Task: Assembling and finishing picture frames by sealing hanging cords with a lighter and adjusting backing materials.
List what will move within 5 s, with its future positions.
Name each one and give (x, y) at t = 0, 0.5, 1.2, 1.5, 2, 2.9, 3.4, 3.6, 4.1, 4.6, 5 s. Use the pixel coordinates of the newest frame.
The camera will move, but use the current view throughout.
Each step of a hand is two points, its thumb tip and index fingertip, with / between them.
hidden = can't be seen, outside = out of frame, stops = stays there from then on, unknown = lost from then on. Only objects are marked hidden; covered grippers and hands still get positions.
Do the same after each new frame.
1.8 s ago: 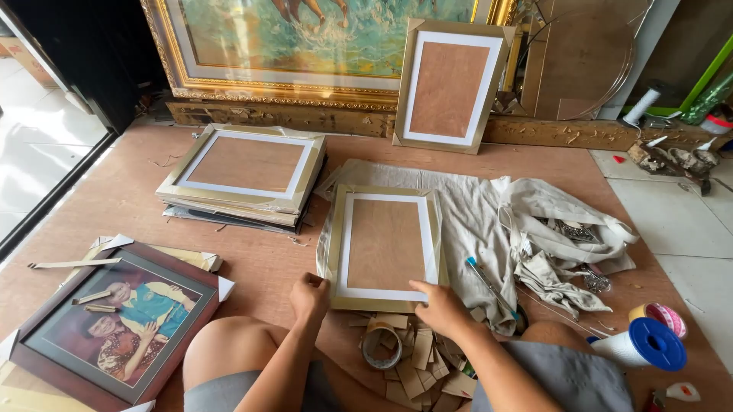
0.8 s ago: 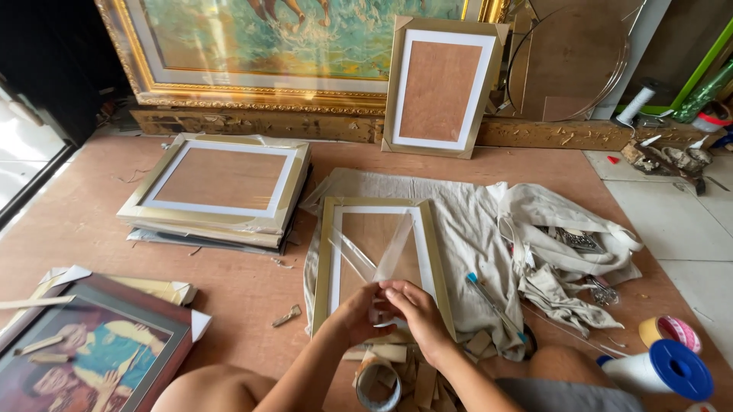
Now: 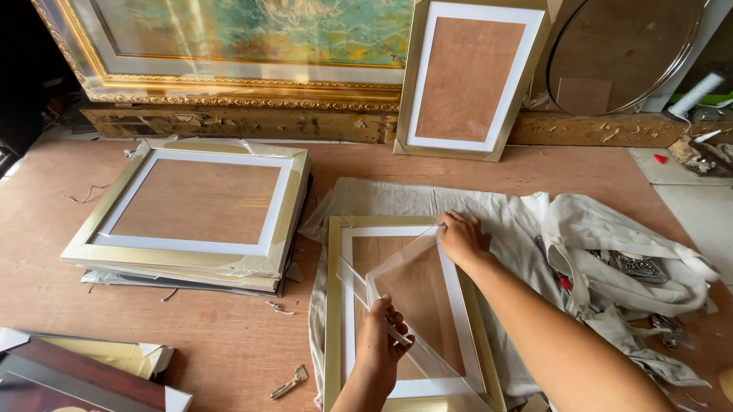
clear plastic film strips: (380, 288) (373, 292) (388, 367) (388, 411) outside outside outside outside outside outside outside
left hand: (388, 298)/(391, 312) (384, 302)/(392, 299) (400, 346)/(411, 350) (384, 378)/(387, 382) (417, 393)/outside outside (425, 400)/(438, 372) (378, 383)/(392, 392) outside outside (436, 408)/(437, 403)
right hand: (449, 229)/(439, 229) (445, 236)/(431, 220) (419, 386)/(403, 369) outside/(469, 394) outside (514, 322)/(508, 349) (471, 368)/outside (455, 393)/outside (404, 411)/(416, 403) (433, 378)/outside (426, 375)/(433, 402)

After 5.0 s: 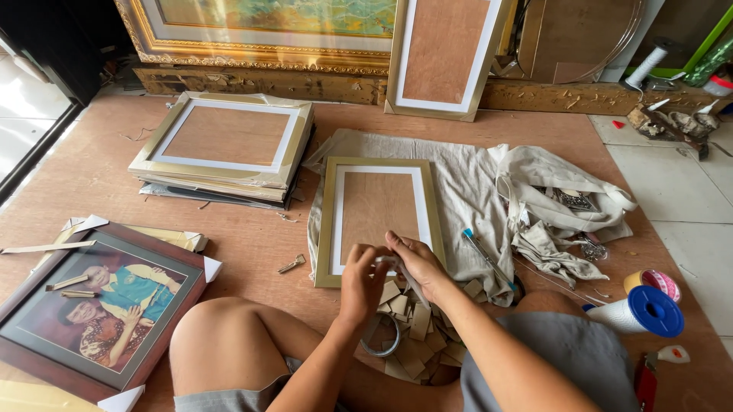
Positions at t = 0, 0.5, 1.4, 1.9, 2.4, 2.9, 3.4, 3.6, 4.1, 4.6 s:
gold picture frame with white mat: (379, 221) (379, 221) (379, 221) (379, 221) (379, 221) (379, 221) (380, 223) (382, 226) (415, 152) (365, 205)
clear plastic film strips: (392, 263) (383, 251) (383, 258) (373, 215) (214, 221) hidden hidden hidden hidden hidden
left hand: (392, 257)/(392, 253) (382, 250)/(376, 245) (376, 255)/(381, 249) (346, 243)/(345, 242) (349, 248)/(355, 243) (338, 242)/(330, 234) (323, 247)/(306, 249) (326, 247)/(305, 251) (357, 126)/(339, 136) (347, 162)/(335, 160)
right hand: (385, 233)/(390, 254) (390, 250)/(394, 238) (389, 255)/(386, 233) (407, 248)/(423, 239) (395, 240)/(376, 213) (417, 229)/(436, 219) (435, 227)/(448, 232) (444, 226)/(452, 240) (443, 219)/(439, 218) (447, 215)/(449, 207)

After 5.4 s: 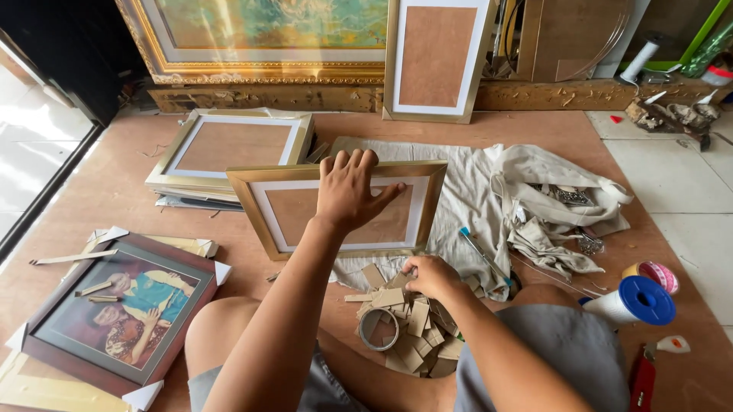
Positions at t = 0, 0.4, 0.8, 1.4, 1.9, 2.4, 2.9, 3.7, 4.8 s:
gold picture frame with white mat: (338, 214) (341, 210) (351, 209) (348, 212) stops
brown cardboard corner piece: (401, 280) (417, 268) (411, 190) (377, 163) (379, 168) (406, 161) (406, 168) (391, 203) (395, 198)
left hand: (398, 188)/(372, 171) (396, 192)/(371, 174) (399, 197)/(392, 169) (392, 160)/(380, 165) (384, 169)/(375, 179) (400, 181)/(398, 173) (390, 164)/(390, 173) (395, 183)/(389, 183) (398, 171)/(396, 177)
right hand: (409, 290)/(407, 274) (425, 265)/(425, 259) (430, 200)/(428, 192) (388, 178)/(386, 169) (400, 176)/(403, 173) (402, 175)/(395, 182) (440, 156)/(439, 176) (407, 179)/(406, 175) (407, 178)/(407, 178)

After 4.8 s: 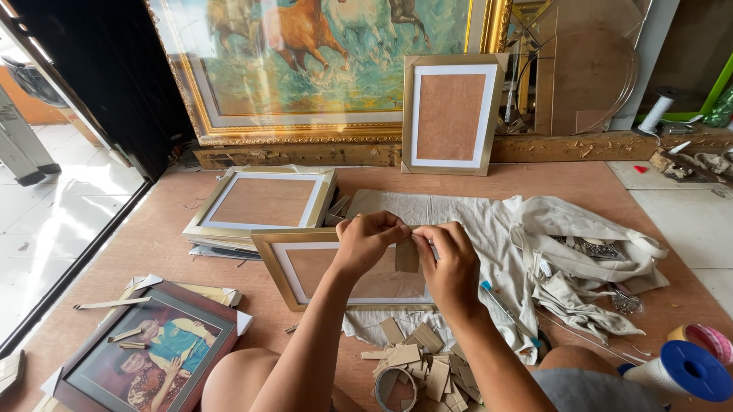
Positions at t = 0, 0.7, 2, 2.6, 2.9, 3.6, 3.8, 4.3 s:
gold picture frame with white mat: (361, 272) (360, 272) (362, 267) (352, 268) stops
brown cardboard corner piece: (407, 253) (405, 227) (398, 212) (396, 212) (400, 216) (389, 211) (396, 210) (401, 216)
left hand: (408, 228)/(407, 233) (397, 210)/(399, 218) (381, 197)/(384, 211) stops
right hand: (417, 234)/(417, 234) (419, 239)/(420, 240) (509, 217)/(501, 205) (415, 226)/(412, 213) (457, 211)/(450, 247) (376, 275)/(410, 190) (410, 259)/(395, 224) (450, 213)/(440, 235)

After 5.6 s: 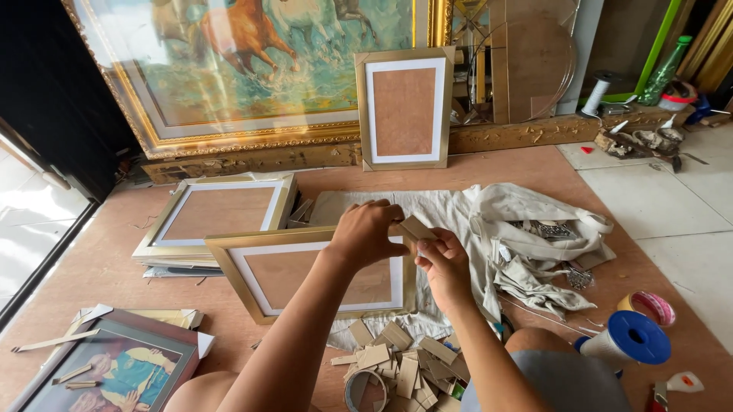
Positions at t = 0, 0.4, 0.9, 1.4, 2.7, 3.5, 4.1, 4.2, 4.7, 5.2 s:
gold picture frame with white mat: (321, 275) (318, 275) (320, 276) (318, 276) (314, 283) (307, 327) (314, 340) (314, 341) (314, 339) (295, 290)
brown cardboard corner piece: (416, 231) (410, 231) (415, 227) (413, 223) (413, 235) (429, 320) (416, 316) (416, 317) (415, 317) (398, 297)
blue and metal stapler: (496, 326) (496, 326) (496, 326) (496, 326) (454, 282) (425, 297) (423, 326) (422, 326) (422, 327) (430, 289)
left hand: (407, 249)/(399, 223) (406, 249)/(401, 223) (409, 235)/(400, 222) (412, 231)/(401, 224) (413, 243)/(409, 236) (427, 325)/(421, 314) (419, 348)/(421, 342) (421, 350)/(423, 339) (411, 355)/(414, 348) (406, 309)/(405, 285)
right hand: (418, 240)/(428, 228) (414, 241)/(425, 230) (415, 238)/(440, 227) (403, 262)/(424, 231) (449, 286)/(458, 279) (439, 326)/(423, 287) (430, 364)/(428, 319) (429, 368)/(428, 321) (429, 373)/(429, 328) (423, 299)/(415, 289)

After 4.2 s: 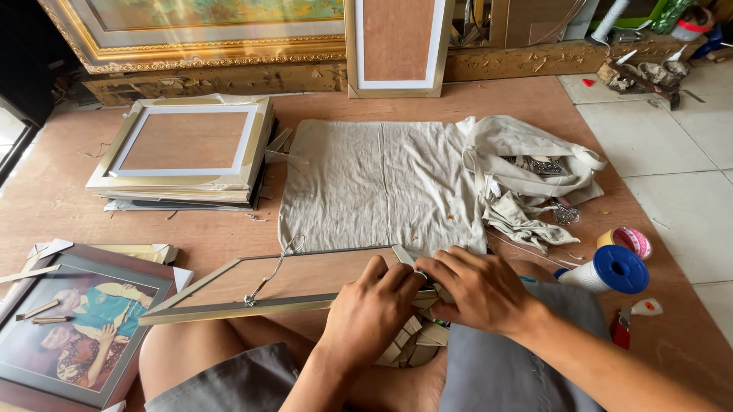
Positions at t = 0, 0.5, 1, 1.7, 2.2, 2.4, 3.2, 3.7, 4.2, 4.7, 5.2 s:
gold picture frame with white mat: (295, 284) (295, 283) (271, 231) (296, 227) (301, 227) (301, 228) (282, 226) (262, 248) (260, 286) (272, 294) (273, 296)
brown cardboard corner piece: (407, 259) (406, 259) (390, 239) (404, 205) (405, 204) (402, 204) (395, 201) (398, 258) (380, 287) (396, 314) (394, 316)
blue and metal stapler: (421, 272) (422, 273) (442, 232) (434, 182) (441, 195) (430, 218) (419, 207) (431, 273) (387, 293) (389, 314) (398, 313)
left hand: (411, 292)/(414, 281) (401, 297)/(404, 290) (399, 251)/(398, 225) (399, 202)/(393, 196) (404, 197)/(395, 189) (407, 201)/(400, 191) (383, 202)/(389, 202) (384, 258)/(387, 246) (380, 307)/(386, 292) (379, 320)/(388, 306) (377, 325)/(386, 291)
right hand: (419, 310)/(419, 263) (421, 316)/(420, 270) (417, 241)/(408, 229) (412, 196)/(417, 194) (415, 195)/(417, 199) (415, 201)/(412, 193) (397, 205)/(396, 197) (407, 267)/(400, 222) (408, 321)/(377, 265) (400, 329)/(375, 288) (396, 329)/(398, 301)

